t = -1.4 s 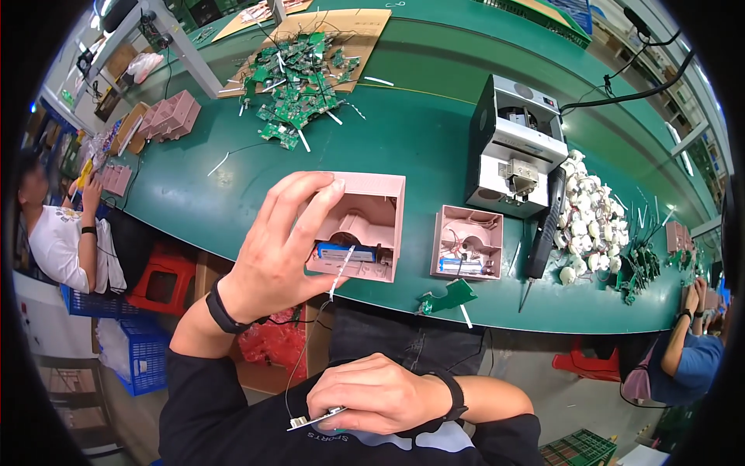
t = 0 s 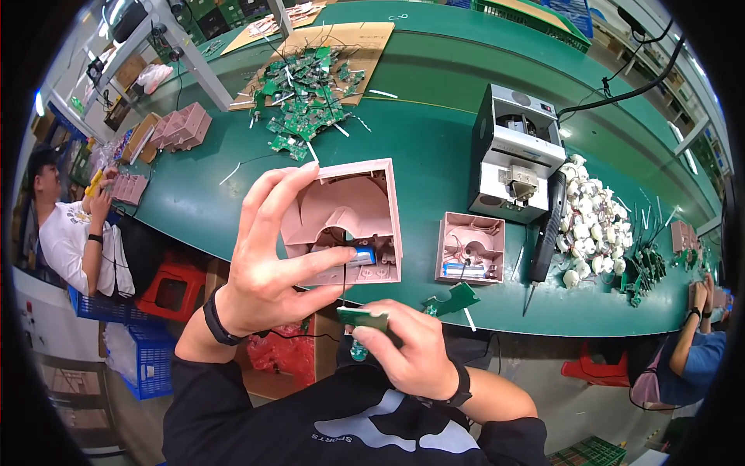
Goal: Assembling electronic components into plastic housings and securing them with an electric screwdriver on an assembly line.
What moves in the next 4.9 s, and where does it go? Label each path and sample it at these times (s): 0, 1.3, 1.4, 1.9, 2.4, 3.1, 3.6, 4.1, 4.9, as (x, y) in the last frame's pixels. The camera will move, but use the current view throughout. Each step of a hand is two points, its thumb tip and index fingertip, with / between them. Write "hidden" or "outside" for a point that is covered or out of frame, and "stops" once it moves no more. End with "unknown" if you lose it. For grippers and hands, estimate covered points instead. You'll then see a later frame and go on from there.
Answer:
pink plastic housing with battery: (342, 224) (407, 235) (396, 235) (411, 239) stops
green circuit board with ribbon cable: (363, 320) (386, 288) (376, 290) (404, 290) stops
small white and silver motor: hidden hidden hidden (577, 271) (651, 234) (546, 332) (513, 348) (519, 335) (495, 269)
small white and silver motor: hidden hidden hidden hidden (645, 238) (512, 348) (483, 362) (449, 365) hidden
left hand: (329, 279)/(343, 250) (384, 271)/(396, 249) (381, 278)/(393, 253) (379, 274)/(400, 245) (444, 416)/(473, 382) (527, 324)/(544, 324) (499, 342)/(516, 348) (484, 391)/(501, 331) (445, 332)/(453, 292)
right hand: (360, 330)/(357, 315) (394, 313)/(398, 313) (393, 321)/(397, 315) (567, 280)/(585, 264) (649, 237)/(645, 224) (526, 360)/(542, 321) (514, 366)/(521, 331) (521, 356)/(530, 331) (500, 284)/(507, 262)

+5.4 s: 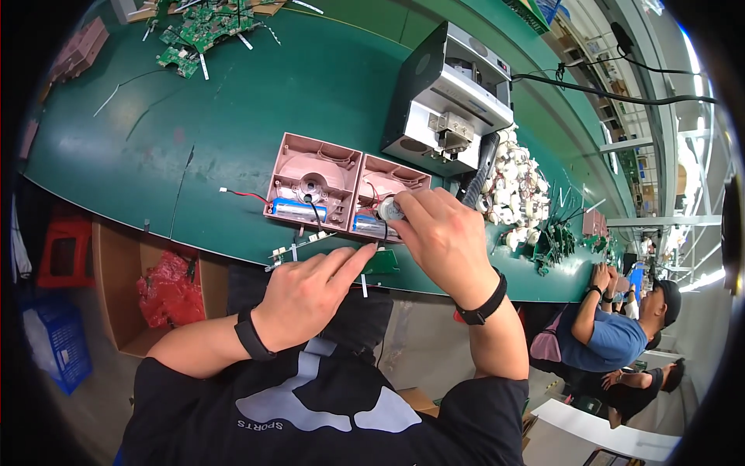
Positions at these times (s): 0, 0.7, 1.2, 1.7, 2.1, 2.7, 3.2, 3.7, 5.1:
small white and silver motor: hidden hidden (316, 290) (314, 312) (307, 299) (335, 201) (310, 193) (316, 188) (316, 188)
black electric screwdriver: (481, 172) (481, 172) (481, 172) (481, 172) (481, 172) (481, 172) (481, 172) hidden (561, 242)
left hand: (344, 279)/(367, 247) (361, 295)/(363, 237) (322, 299)/(330, 207) (318, 329)/(354, 288) (316, 311)/(368, 309) (294, 268)/(291, 229) (280, 264)/(282, 241) (275, 265)/(271, 224) (309, 199)/(336, 153)
right hand: (398, 224)/(401, 202) (418, 230)/(413, 208) (335, 313)/(329, 277) (345, 312)/(338, 296) (330, 315)/(323, 288) (357, 214)/(355, 181) (332, 208)/(318, 183) (390, 190)/(367, 167) (555, 218)/(569, 209)

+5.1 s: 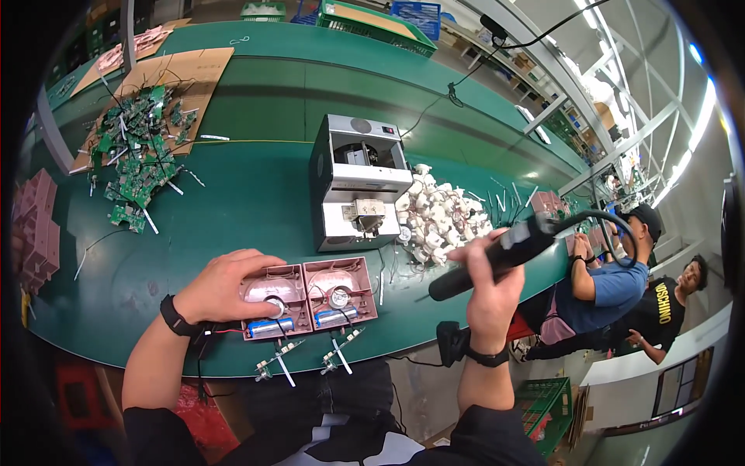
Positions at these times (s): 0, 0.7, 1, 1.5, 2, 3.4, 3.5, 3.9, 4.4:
black electric screwdriver: (498, 256) (473, 219) (458, 263) (430, 260) (469, 233) (394, 270) (391, 270) (451, 179) (380, 292)
left hand: (273, 312)/(280, 266) (273, 311)/(280, 266) (272, 311)/(280, 265) (271, 312)/(281, 266) (273, 310)/(281, 262) (274, 310)/(283, 263) (273, 309)/(283, 262) (287, 305)/(289, 257) (285, 304)/(288, 261)
right hand: (476, 244)/(490, 227) (456, 191)/(457, 176) (438, 252)/(446, 223) (397, 255)/(411, 228) (460, 211)/(463, 187) (349, 272)/(366, 238) (353, 269)/(370, 237) (453, 146)/(452, 134) (365, 286)/(372, 233)

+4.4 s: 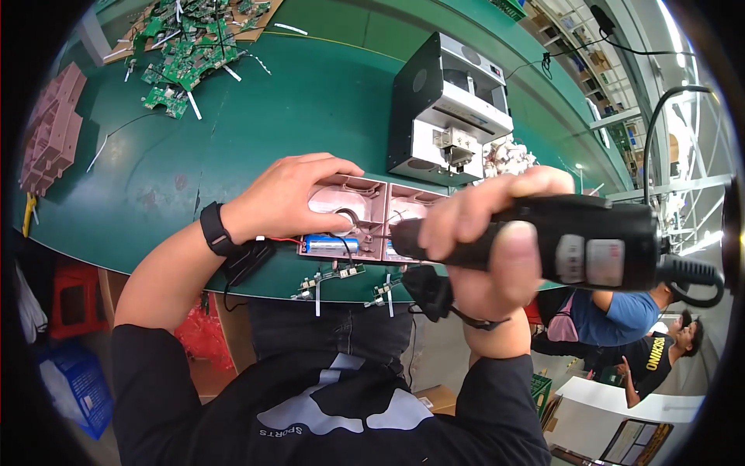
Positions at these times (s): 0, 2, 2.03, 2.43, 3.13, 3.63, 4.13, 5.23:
pink plastic housing with battery: (343, 218) (343, 218) (343, 218) (343, 218) (367, 227) (361, 242) outside (479, 5)
pink plastic housing with battery: (414, 221) hidden hidden hidden (453, 246) (487, 270) outside (515, 27)
green circuit board with ribbon cable: (328, 277) (328, 277) (328, 277) (328, 277) hidden hidden (270, 5) hidden
green circuit board with ribbon cable: (387, 289) (387, 289) (387, 289) (387, 289) (387, 289) (392, 309) (361, 15) hidden
small white and silver motor: hidden hidden hidden hidden (450, 251) (460, 271) outside (504, 27)
black electric screwdriver: (536, 240) (481, 225) (475, 222) (452, 200) (557, 255) (552, 268) (547, 278) (501, 140)
left hand: (340, 224)/(355, 177) (341, 190)/(333, 187) (342, 190)/(333, 187) (344, 188)/(335, 184) (389, 245)/(361, 244) (350, 250)/(322, 258) outside (348, 108)/(337, 109)
right hand: (517, 229)/(523, 170) (390, 225)/(431, 166) (379, 221)/(417, 165) (356, 209)/(388, 161) (559, 231)/(571, 222) (548, 247)/(559, 244) (546, 267)/(555, 262) (489, 153)/(490, 149)

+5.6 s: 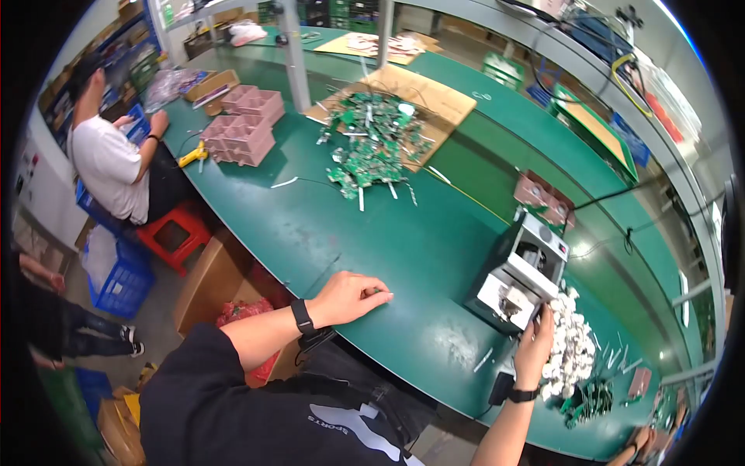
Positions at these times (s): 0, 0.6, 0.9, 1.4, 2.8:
black electric screwdriver: (540, 320) (514, 340) stops
pink plastic housing with battery: (225, 135) (225, 134) (227, 131) (227, 115) (420, 309)
pink plastic housing with battery: (250, 137) (252, 135) (253, 135) (254, 129) (462, 337)
left hand: (386, 293)/(384, 289) (237, 128)/(228, 127) (228, 129)/(221, 130) (232, 127)/(229, 123) (414, 357)/(428, 339)
right hand: (532, 324)/(544, 304) (525, 370)/(536, 363) (515, 391)/(526, 386) (514, 393)/(524, 388) (465, 365)/(479, 353)

